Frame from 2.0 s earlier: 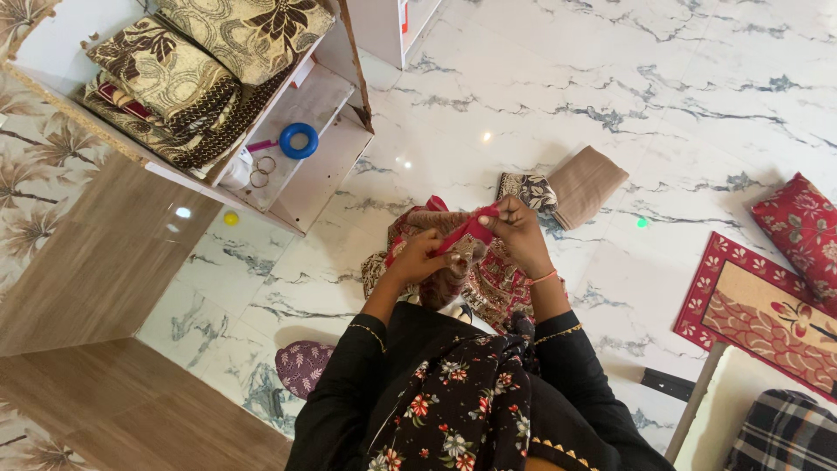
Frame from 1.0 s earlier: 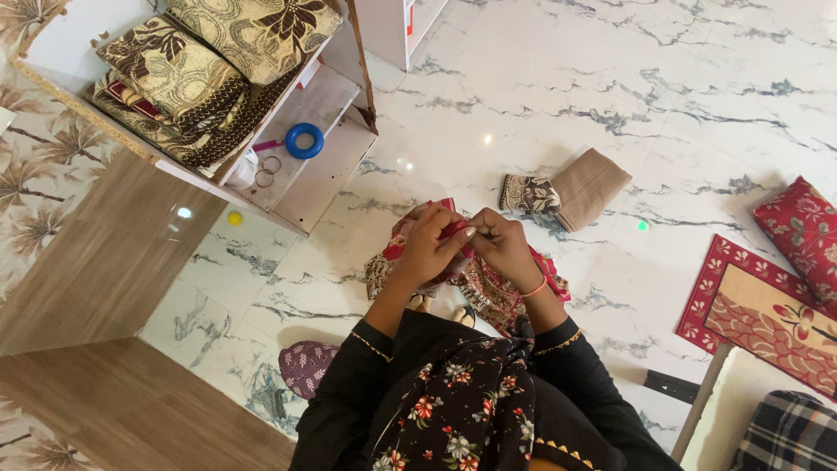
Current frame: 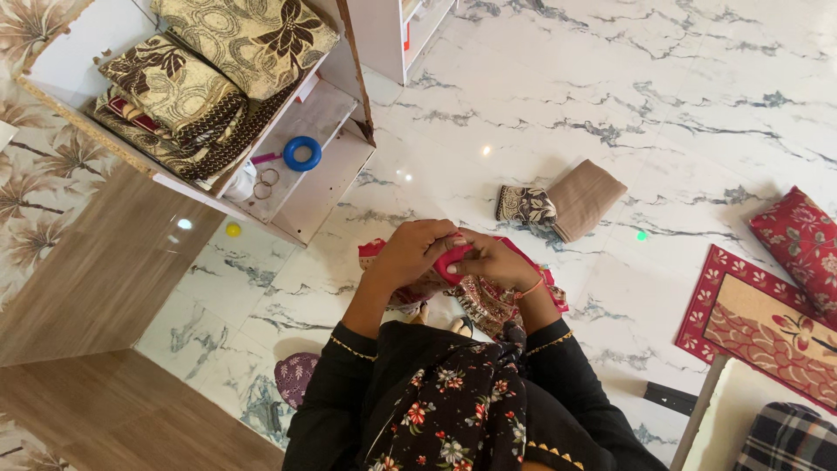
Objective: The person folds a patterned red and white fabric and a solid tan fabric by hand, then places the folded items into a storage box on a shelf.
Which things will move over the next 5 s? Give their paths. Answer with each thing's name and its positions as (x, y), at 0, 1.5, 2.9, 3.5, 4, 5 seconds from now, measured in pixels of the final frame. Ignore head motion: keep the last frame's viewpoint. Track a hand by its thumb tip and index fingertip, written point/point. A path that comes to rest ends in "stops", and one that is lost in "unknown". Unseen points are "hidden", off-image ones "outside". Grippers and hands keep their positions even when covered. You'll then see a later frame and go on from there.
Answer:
red and beige patterned fabric: (468, 288) (434, 258) (447, 281) (446, 272) (419, 264) (484, 229)
left hand: (459, 240)/(454, 235) (345, 199)/(348, 197) (439, 255)/(443, 237) (429, 233)/(424, 239) (330, 228)/(346, 212) (289, 124)/(295, 129)
right hand: (453, 267)/(441, 238) (484, 220)/(480, 218) (443, 249)/(442, 245) (449, 257)/(443, 243) (450, 271)/(446, 259) (724, 182)/(730, 169)

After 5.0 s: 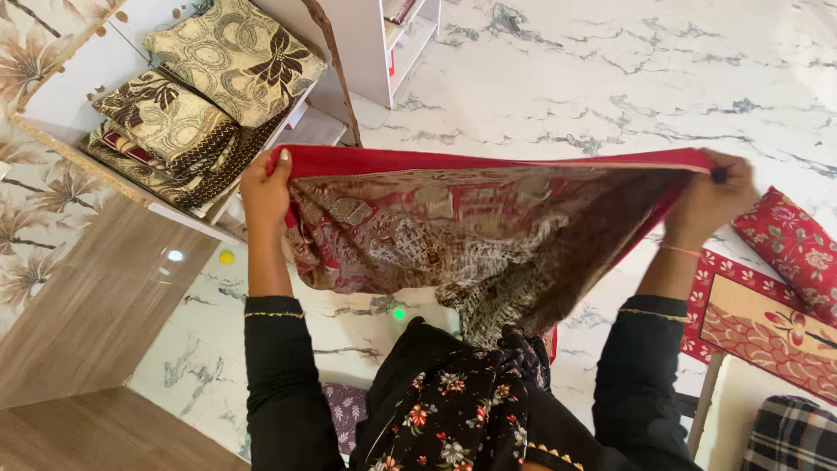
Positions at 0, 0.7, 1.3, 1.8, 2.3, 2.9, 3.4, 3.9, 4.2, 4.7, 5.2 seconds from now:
red and beige patterned fabric: (477, 229) (448, 206) (421, 227) (451, 286) (462, 283) (459, 247) (459, 238) (443, 248) (450, 237) (469, 237) (450, 235)
left hand: (283, 145)/(290, 149) (240, 95)/(255, 101) (216, 140)/(222, 137) (459, 259)/(465, 235) (463, 231)/(460, 234) (474, 152)/(460, 164) (457, 141)/(441, 156) (444, 126)/(437, 143) (394, 117)/(395, 134) (367, 129)/(364, 131) (325, 153)/(335, 155)
right hand: (701, 165)/(705, 151) (673, 181)/(676, 169) (562, 223)/(561, 221) (463, 248)/(464, 241) (471, 240)/(470, 226) (479, 239)/(484, 229) (496, 227)/(496, 225) (452, 261)/(455, 256) (513, 245)/(511, 246) (614, 206)/(617, 200) (565, 218)/(565, 214)

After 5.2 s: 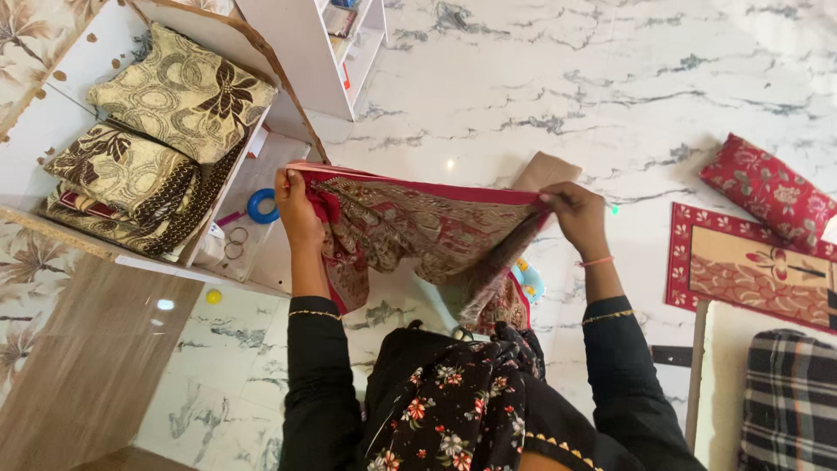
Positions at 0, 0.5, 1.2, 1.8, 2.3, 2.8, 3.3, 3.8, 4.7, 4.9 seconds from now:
red and beige patterned fabric: (432, 233) (454, 277) (456, 257) (434, 234) (419, 230) (418, 229) (416, 222) (410, 218) (415, 218) (449, 218)
left hand: (295, 172)/(305, 173) (458, 223)/(456, 208) (460, 147)/(456, 151) (387, 91)/(394, 103) (364, 103)/(371, 114) (350, 111)/(362, 115) (337, 116)/(348, 129) (295, 91)/(304, 107) (256, 93)/(271, 107) (265, 111)/(273, 126)
right hand: (542, 199)/(542, 195) (457, 215)/(455, 210) (473, 227)/(472, 220) (472, 245)/(470, 240) (459, 243)/(451, 214) (449, 245)/(436, 219) (446, 218)/(441, 202) (476, 235)/(478, 236) (538, 219)/(537, 215) (628, 188)/(629, 182)

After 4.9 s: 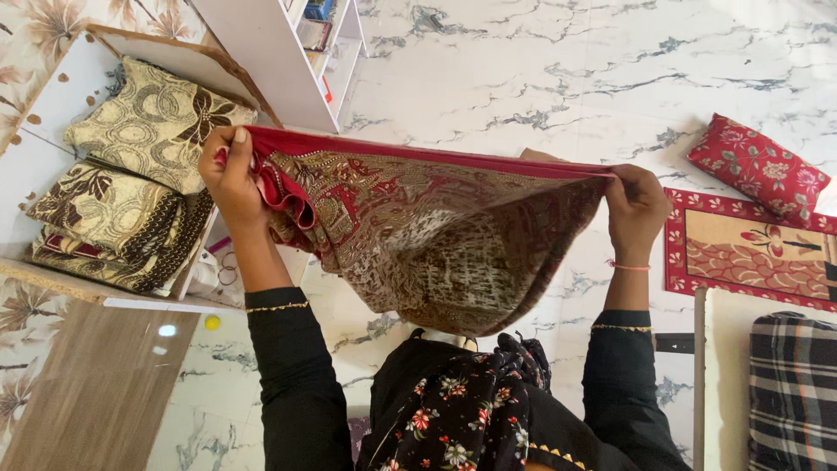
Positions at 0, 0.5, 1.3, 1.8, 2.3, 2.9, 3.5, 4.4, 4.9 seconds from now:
red and beige patterned fabric: (432, 222) (431, 232) (439, 274) (433, 227) (444, 181) (408, 177) (396, 179) (439, 233) (426, 264)
left hand: (238, 127)/(247, 142) (237, 158)/(246, 160) (440, 218)/(442, 215) (388, 112)/(401, 120) (369, 9)/(381, 36) outside/(325, 31) (228, 1)/(249, 28) (328, 100)/(311, 97) (431, 172)/(428, 155)
right hand: (607, 182)/(608, 175) (590, 188)/(588, 182) (455, 228)/(457, 221) (493, 236)/(497, 219) (533, 206)/(535, 196) (508, 257)/(510, 250) (597, 224)/(600, 216) (607, 181)/(608, 178) (434, 195)/(438, 181)

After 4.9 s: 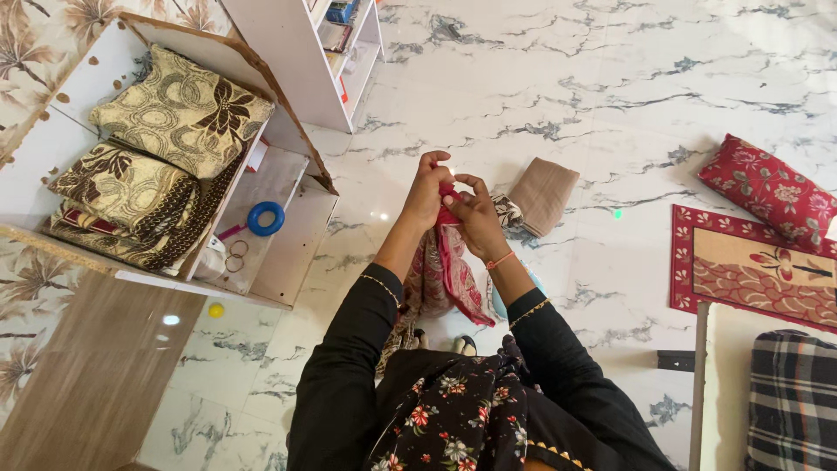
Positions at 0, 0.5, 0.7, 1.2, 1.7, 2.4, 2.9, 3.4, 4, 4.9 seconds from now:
red and beige patterned fabric: (438, 268) (437, 270) (445, 271) (448, 271) (411, 240) (375, 211) (335, 225) (423, 246) (423, 270) (409, 266)
left hand: (446, 177)/(444, 161) (452, 209)/(452, 197) (462, 217)/(462, 204) (452, 218)/(461, 200) (437, 124)/(446, 130) (156, 41)/(178, 41) (62, 72)/(96, 71) (227, 143)/(235, 133) (406, 174)/(411, 170) (385, 175)/(390, 168)
right hand: (449, 201)/(453, 187) (466, 207)/(462, 204) (477, 201)/(473, 198) (478, 209)/(475, 211) (444, 213)/(442, 178) (497, 221)/(494, 211) (539, 274)/(542, 269) (594, 202)/(600, 202) (433, 239)/(438, 220) (423, 251)/(424, 237)

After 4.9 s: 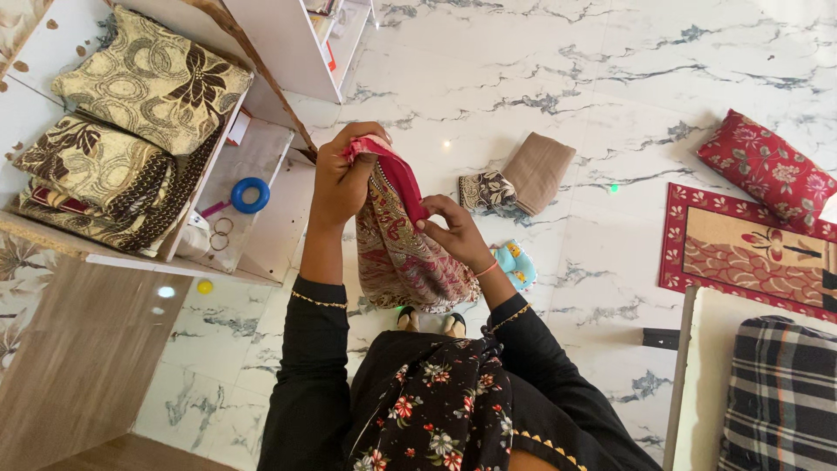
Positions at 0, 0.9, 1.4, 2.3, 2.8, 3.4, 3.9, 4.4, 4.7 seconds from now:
red and beige patterned fabric: (403, 242) (411, 217) (418, 224) (361, 213) (361, 206) (394, 220) (439, 251) (434, 226) (413, 191)
left hand: (377, 145)/(382, 138) (316, 142)/(323, 137) (289, 152)/(293, 146) (260, 113)/(270, 117) (236, 111)/(255, 118) (238, 138)/(255, 134) (455, 202)/(456, 163) (438, 124)/(444, 116) (318, 47)/(330, 42)
right hand: (419, 227)/(420, 212) (504, 178)/(501, 181) (483, 201)/(485, 198) (400, 254)/(401, 227) (405, 236)/(408, 232) (494, 178)/(500, 177) (465, 190)/(474, 185) (458, 199)/(466, 184) (461, 225)/(478, 206)

